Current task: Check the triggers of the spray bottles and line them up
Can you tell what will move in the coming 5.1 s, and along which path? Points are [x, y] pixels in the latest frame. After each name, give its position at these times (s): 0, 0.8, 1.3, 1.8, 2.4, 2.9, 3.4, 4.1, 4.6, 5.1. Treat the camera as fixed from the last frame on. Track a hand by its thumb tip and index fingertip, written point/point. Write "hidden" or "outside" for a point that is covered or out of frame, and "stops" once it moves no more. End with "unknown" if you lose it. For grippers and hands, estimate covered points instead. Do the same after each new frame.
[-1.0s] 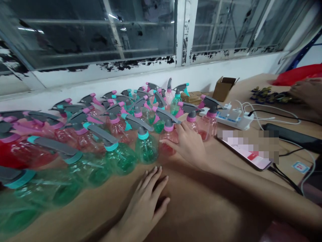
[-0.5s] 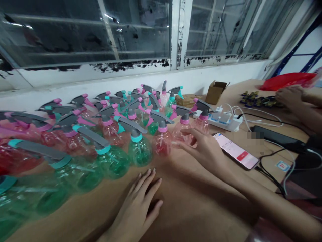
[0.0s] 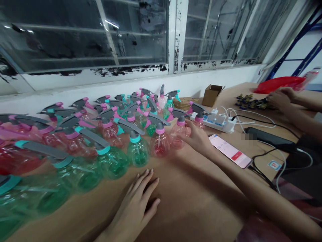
pink spray bottle with grey and pink trigger head: [180, 129] [182, 167] outside outside outside outside outside outside outside outside
left hand: [156, 198]/[159, 181] [156, 207]/[152, 179] outside/[117, 219] outside/[102, 232] outside/[106, 224] outside/[108, 223] outside/[108, 226] stops
right hand: [178, 134]/[183, 122] [172, 177]/[185, 158] outside/[93, 232] outside outside outside/[41, 232] outside/[49, 232] [63, 241]/[56, 223] [65, 240]/[71, 233] [66, 240]/[62, 223]

